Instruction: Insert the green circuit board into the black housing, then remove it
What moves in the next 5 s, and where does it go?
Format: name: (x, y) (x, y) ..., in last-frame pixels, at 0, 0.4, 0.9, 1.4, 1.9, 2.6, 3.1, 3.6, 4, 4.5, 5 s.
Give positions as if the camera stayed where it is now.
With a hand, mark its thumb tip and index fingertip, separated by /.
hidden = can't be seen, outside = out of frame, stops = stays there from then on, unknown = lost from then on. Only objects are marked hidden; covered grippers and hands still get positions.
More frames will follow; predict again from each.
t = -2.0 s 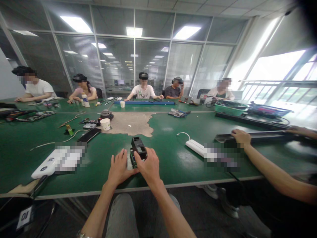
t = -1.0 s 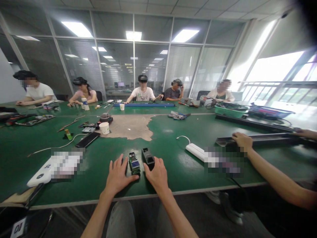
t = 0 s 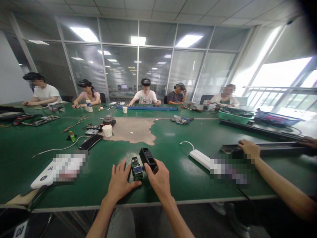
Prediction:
black plastic housing: (148, 160) (139, 162) (137, 164) (136, 166) (137, 166) (147, 155) (153, 163) (153, 164) (153, 163) (139, 160) (135, 161)
left hand: (140, 182)/(132, 164) (137, 181)/(132, 164) (132, 180)/(129, 161) (131, 178)/(128, 159) (130, 178)/(129, 160) (140, 182)/(130, 161) (139, 180)/(129, 161) (139, 178)/(131, 164) (138, 179)/(130, 163) (137, 181)/(128, 161) (132, 179)/(126, 160)
right hand: (149, 164)/(151, 160) (137, 166)/(141, 162) (136, 169)/(139, 166) (136, 172)/(140, 170) (135, 173)/(140, 170) (146, 160)/(150, 159) (153, 168)/(156, 167) (152, 170)/(159, 164) (154, 168)/(156, 165) (138, 164)/(142, 162) (133, 166)/(138, 164)

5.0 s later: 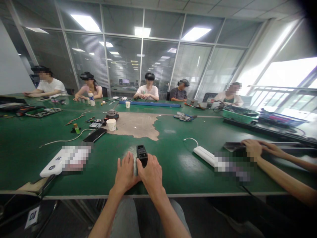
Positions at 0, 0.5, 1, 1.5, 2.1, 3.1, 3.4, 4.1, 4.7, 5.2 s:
black plastic housing: (142, 155) (142, 160) (142, 157) (152, 148) (159, 157) (144, 154) (142, 155) (142, 159) (143, 156) (151, 151)
left hand: (138, 172)/(132, 154) (136, 169)/(133, 153) (137, 172)/(138, 158) (145, 175)/(138, 159) (144, 172)/(138, 159) (141, 171)/(139, 158) (140, 172)/(139, 158) (135, 170)/(134, 154) (138, 172)/(138, 158) (145, 174)/(137, 159)
right hand: (141, 159)/(145, 158) (141, 167)/(146, 163) (141, 162)/(145, 159) (151, 153)/(155, 151) (159, 162)/(163, 161) (144, 157)/(147, 155) (141, 158)/(146, 156) (140, 167)/(147, 161) (141, 162)/(145, 161) (150, 155)/(154, 154)

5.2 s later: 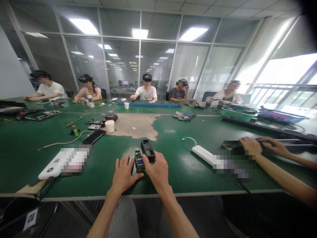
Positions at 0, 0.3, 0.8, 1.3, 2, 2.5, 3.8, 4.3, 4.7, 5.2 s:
black plastic housing: (148, 151) (156, 153) (157, 158) (157, 159) (144, 154) (139, 156) (140, 156) (148, 149) (156, 155) (155, 158)
right hand: (147, 155)/(151, 154) (154, 158)/(158, 157) (156, 162)/(160, 162) (155, 164)/(161, 160) (144, 158)/(146, 158) (138, 160)/(142, 160) (139, 161)/(143, 158) (147, 155)/(151, 152) (156, 160)/(159, 157) (154, 164)/(162, 157)

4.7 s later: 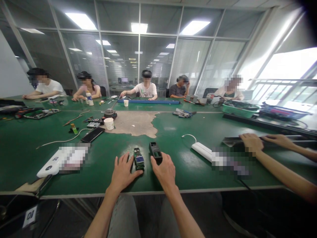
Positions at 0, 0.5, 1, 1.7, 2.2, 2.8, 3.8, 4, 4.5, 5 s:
black plastic housing: (156, 152) (154, 155) (154, 155) (140, 152) (137, 157) (138, 157) (145, 145) (151, 148) (154, 153) (154, 155)
left hand: (142, 171)/(134, 157) (142, 170)/(135, 156) (142, 170)/(135, 156) (139, 170)/(135, 156) (134, 169)/(130, 153) (133, 171)/(134, 156) (142, 171)/(133, 156) stops
right hand: (155, 157)/(159, 155) (153, 161)/(162, 154) (154, 161)/(160, 156) (138, 155)/(142, 154) (136, 161)/(141, 160) (135, 164)/(144, 155) (144, 151)/(148, 149) (149, 152)/(154, 151) (153, 158)/(157, 157) (152, 160)/(163, 153)

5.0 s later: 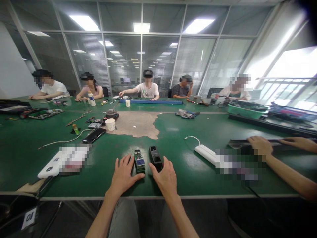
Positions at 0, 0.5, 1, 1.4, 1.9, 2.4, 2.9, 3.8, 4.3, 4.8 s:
black plastic housing: (155, 157) (154, 157) (140, 155) (138, 156) (138, 160) (139, 160) (139, 155) (155, 154) (154, 158) (155, 158)
left hand: (143, 174)/(135, 157) (141, 172)/(136, 157) (139, 172)/(136, 159) (137, 172)/(135, 160) (133, 171)/(132, 155) (133, 171)/(134, 157) (137, 172)/(134, 158) (142, 173)/(134, 158) (142, 171)/(134, 158) (142, 169)/(133, 157)
right hand: (153, 163)/(164, 156) (153, 160)/(156, 158) (139, 159)/(143, 158) (136, 159)/(141, 159) (137, 165)/(142, 164) (136, 166)/(142, 163) (138, 160)/(142, 158) (154, 159)/(158, 158) (153, 163)/(157, 161) (153, 164)/(163, 157)

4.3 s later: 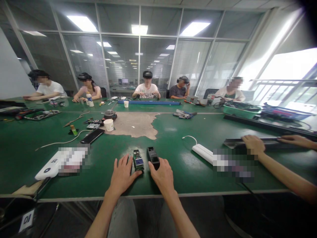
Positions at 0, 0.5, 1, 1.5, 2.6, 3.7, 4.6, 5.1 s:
black plastic housing: (153, 157) (153, 158) (154, 157) (143, 152) (138, 157) (138, 156) (152, 150) (152, 155)
left hand: (141, 171)/(133, 157) (141, 168)/(132, 157) (140, 167)/(133, 157) (140, 170)/(133, 157) (133, 169)/(131, 155) (134, 169)/(134, 156) (140, 170)/(133, 156) (141, 170)/(133, 157)
right hand: (152, 162)/(156, 160) (152, 163)/(161, 157) (153, 162)/(157, 159) (142, 154)/(145, 155) (135, 162)/(142, 161) (136, 161)/(141, 160) (151, 154)/(155, 153) (151, 160)/(156, 159)

